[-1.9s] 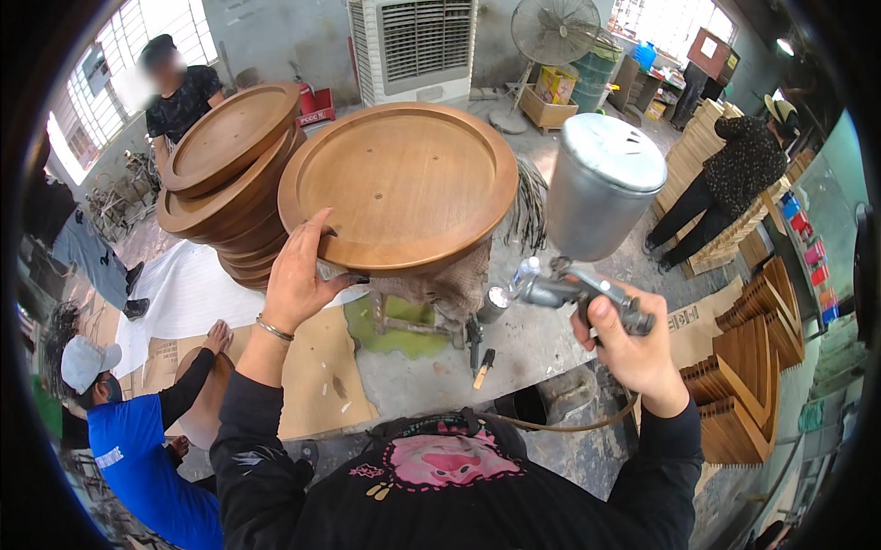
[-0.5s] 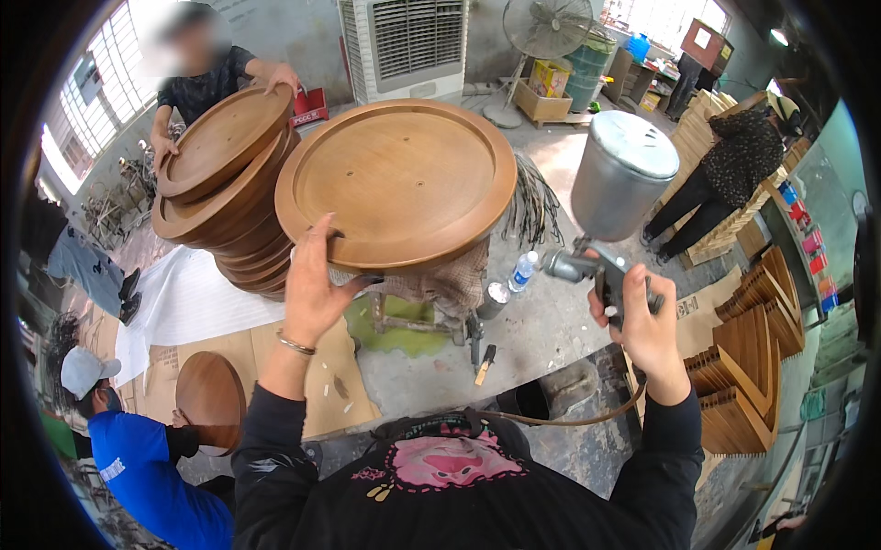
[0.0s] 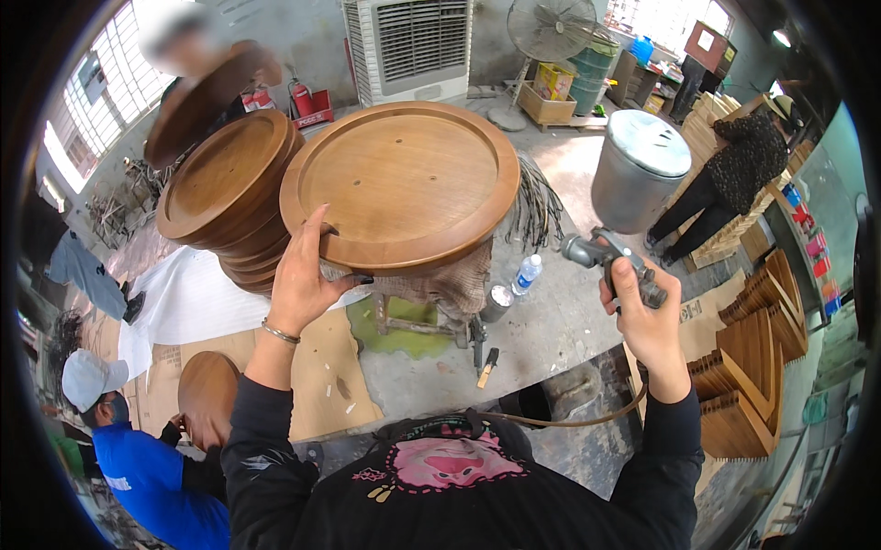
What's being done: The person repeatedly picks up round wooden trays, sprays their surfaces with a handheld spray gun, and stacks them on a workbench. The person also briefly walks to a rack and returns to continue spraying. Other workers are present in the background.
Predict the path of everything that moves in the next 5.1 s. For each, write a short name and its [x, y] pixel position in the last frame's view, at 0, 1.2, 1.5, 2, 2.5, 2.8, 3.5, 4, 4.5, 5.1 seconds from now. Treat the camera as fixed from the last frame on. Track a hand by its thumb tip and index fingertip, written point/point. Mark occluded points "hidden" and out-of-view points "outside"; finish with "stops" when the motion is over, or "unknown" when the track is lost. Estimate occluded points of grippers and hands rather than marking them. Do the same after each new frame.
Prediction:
spray gun with silver cup: [622, 231] [620, 231] [573, 264] [585, 258] [607, 242] [609, 249] [612, 237] [619, 236] [623, 249] [618, 251]
left hand: [355, 281]/[324, 204] [359, 277]/[332, 203] [398, 277]/[369, 207] [391, 274]/[358, 206] [382, 273]/[353, 205] [370, 272]/[341, 198] [379, 273]/[349, 198] [373, 271]/[346, 197] [379, 270]/[351, 197] [395, 268]/[364, 197]
right hand: [614, 261]/[596, 253] [605, 269]/[588, 260] [592, 309]/[557, 286] [591, 302]/[563, 278] [598, 283]/[578, 266] [607, 294]/[582, 271] [596, 276]/[584, 260] [601, 277]/[587, 260] [605, 292]/[594, 268] [601, 293]/[584, 269]

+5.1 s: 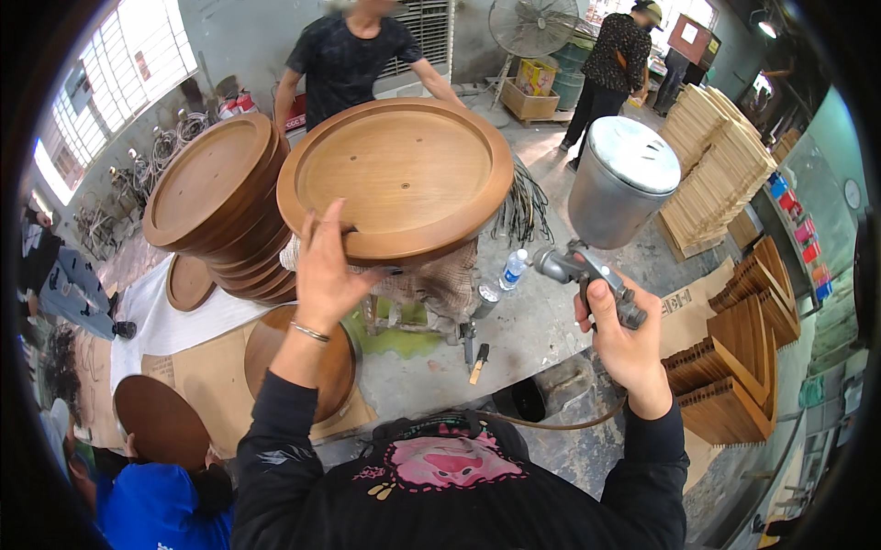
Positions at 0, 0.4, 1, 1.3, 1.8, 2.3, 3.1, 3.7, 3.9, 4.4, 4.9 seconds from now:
spray gun with silver cup: [603, 241] [605, 234] [591, 234] [573, 247] [571, 249] [562, 246] [592, 234] [599, 264] [591, 282] [607, 287] [587, 281]
round wooden tray: [395, 180] [391, 178] [389, 178] [389, 178] [391, 177] [390, 177] [392, 178] [393, 177] [393, 176] [356, 227] [325, 245]
left hand: [382, 267]/[348, 198] [365, 272]/[332, 199] [376, 268]/[340, 198] [377, 267]/[351, 196] [379, 269]/[356, 200] [386, 265]/[358, 196] [372, 267]/[337, 197] [300, 197]/[270, 198] [311, 206]/[274, 200] [303, 299]/[305, 288] [287, 338]/[279, 326]
right hand: [587, 283]/[569, 260] [591, 274]/[575, 256] [575, 280]/[562, 261] [576, 294]/[552, 271] [577, 296]/[550, 274] [577, 291]/[546, 268] [582, 267]/[560, 252] [595, 294]/[574, 284] [591, 306]/[572, 298] [608, 301]/[590, 302] [587, 292]/[574, 307]

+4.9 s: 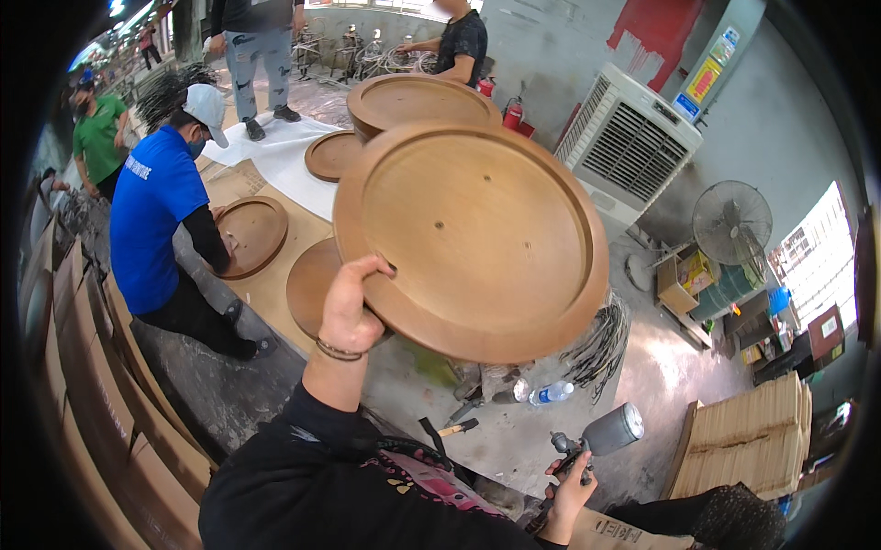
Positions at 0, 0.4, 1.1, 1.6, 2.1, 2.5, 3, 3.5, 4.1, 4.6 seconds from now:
spray gun with silver cup: [596, 443] [584, 453] [544, 442] [552, 445] [557, 446] [551, 453] [559, 427] [539, 409] [548, 422] [573, 455]
round wooden tray: [471, 241] [431, 106] [440, 97] stops
round wooden tray: [330, 289] [330, 289] [330, 289] [330, 289] [330, 289] [330, 289] [347, 295] [348, 296] [346, 284] [319, 280]
left hand: [388, 263]/[390, 251] [371, 118]/[369, 114] [402, 95]/[392, 98] [402, 92]/[401, 95] [394, 80]/[391, 95] [338, 130]/[337, 126] [303, 324]/[308, 336] [290, 314]/[306, 331] [307, 305]/[314, 309] [305, 294]/[302, 292]
right hand: [589, 449]/[568, 453] [575, 460]/[554, 459] [535, 447]/[511, 446] [543, 446]/[521, 452] [549, 446]/[527, 450] [543, 452]/[520, 455] [555, 430]/[531, 445] [526, 410]/[519, 433] [539, 427]/[526, 443] [569, 461]/[541, 469]

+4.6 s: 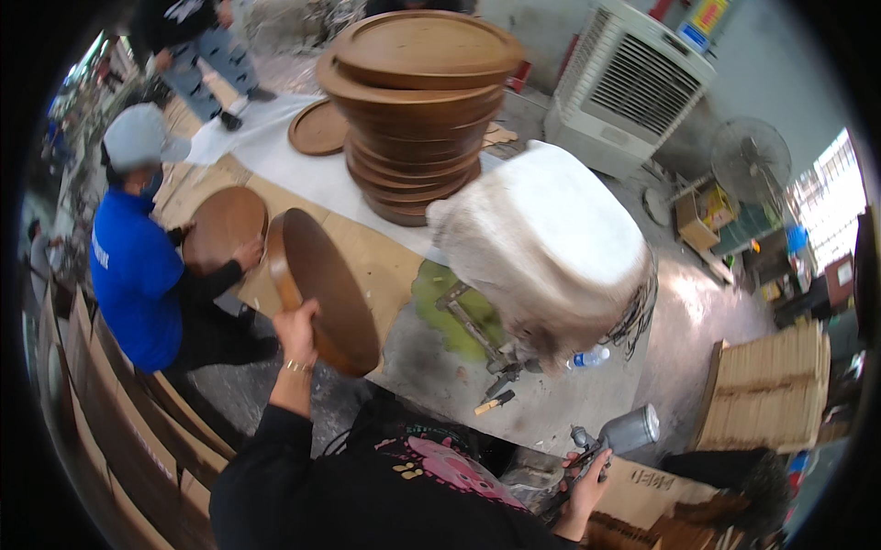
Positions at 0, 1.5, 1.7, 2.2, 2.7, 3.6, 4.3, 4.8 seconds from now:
spray gun with silver cup: [614, 440] [725, 461] [744, 402] [745, 393] [723, 442] [706, 424] [692, 446] [731, 434]
round wooden tray: [324, 293] [599, 243] [596, 239] [596, 238] [602, 236] [589, 233] stops
left hand: [312, 305]/[308, 303] [448, 240]/[486, 207] [441, 242]/[486, 201] [454, 247]/[495, 213] [473, 253]/[530, 183] [464, 245]/[503, 168] [485, 266]/[525, 195] [481, 260]/[522, 195]
right hand: [610, 448]/[583, 454] [706, 480]/[701, 454] [750, 420]/[729, 394] [749, 410]/[723, 386] [731, 482]/[698, 438] [700, 462]/[673, 420] [690, 490]/[661, 444] [722, 460]/[705, 424]

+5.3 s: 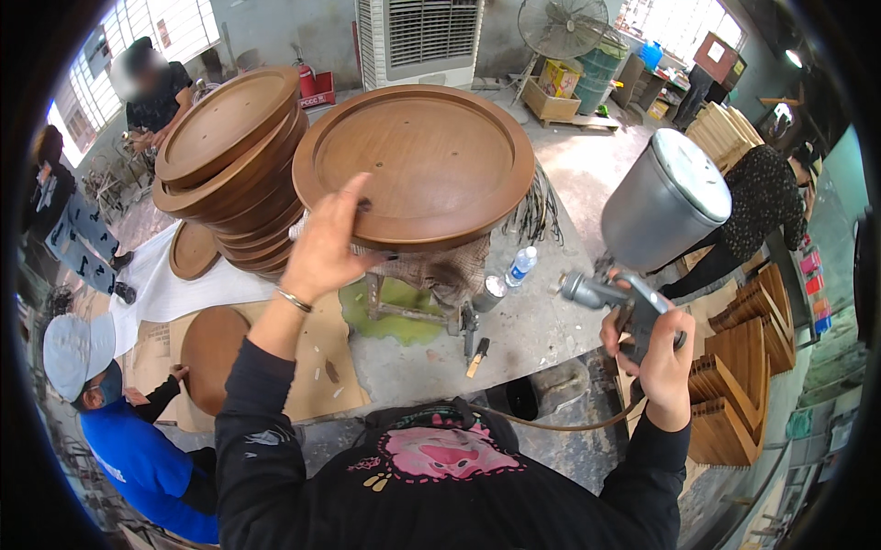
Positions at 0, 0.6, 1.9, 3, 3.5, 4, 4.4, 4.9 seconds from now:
spray gun with silver cup: [641, 258] [632, 250] [628, 235] [580, 242] [614, 223] [591, 232] [554, 266] [627, 275]
round wooden tray: [413, 166] [409, 164] [409, 164] [405, 169] [401, 168] [389, 169] stops
left hand: [375, 255]/[365, 175] [372, 254]/[356, 178] [357, 251]/[332, 172] [374, 260]/[346, 184] [343, 259]/[322, 184] [394, 266]/[366, 194] [353, 263]/[326, 183] [282, 211]/[250, 215]
right hand: [673, 304]/[611, 277] [662, 298]/[602, 270] [648, 271]/[601, 252] [589, 281]/[559, 268] [608, 259]/[581, 245] [600, 275]/[562, 253] [594, 323]/[528, 291] [641, 309]/[608, 293]

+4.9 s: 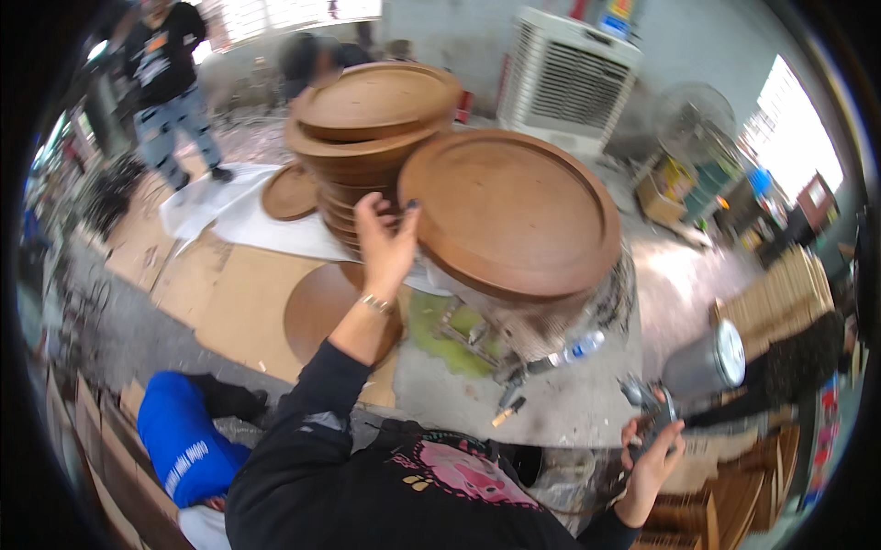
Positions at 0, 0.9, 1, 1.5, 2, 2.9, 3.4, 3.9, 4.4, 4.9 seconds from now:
spray gun with silver cup: [681, 385] [672, 401] [672, 399] [665, 386] [650, 391] [632, 405] [632, 375] [658, 393] [635, 387] [626, 378]
round wooden tray: [508, 213] [500, 238] [499, 240] [501, 256] [456, 164] [366, 88] [364, 91] [367, 99] stops
left hand: [415, 207]/[382, 195] [423, 257]/[424, 255] [426, 264]/[426, 261] [433, 291]/[432, 281] [357, 207]/[355, 204] [316, 101]/[313, 100] [308, 99]/[311, 124] [303, 339]/[294, 352] [293, 358]/[312, 372] [301, 347]/[312, 346]
right hand: [682, 417]/[660, 395] [669, 411]/[640, 416] [670, 409]/[641, 414] [671, 402]/[648, 392] [654, 405]/[630, 399] [629, 417]/[611, 410] [625, 395]/[598, 393] [638, 394]/[615, 397] [630, 387]/[610, 391] [633, 388]/[615, 387]

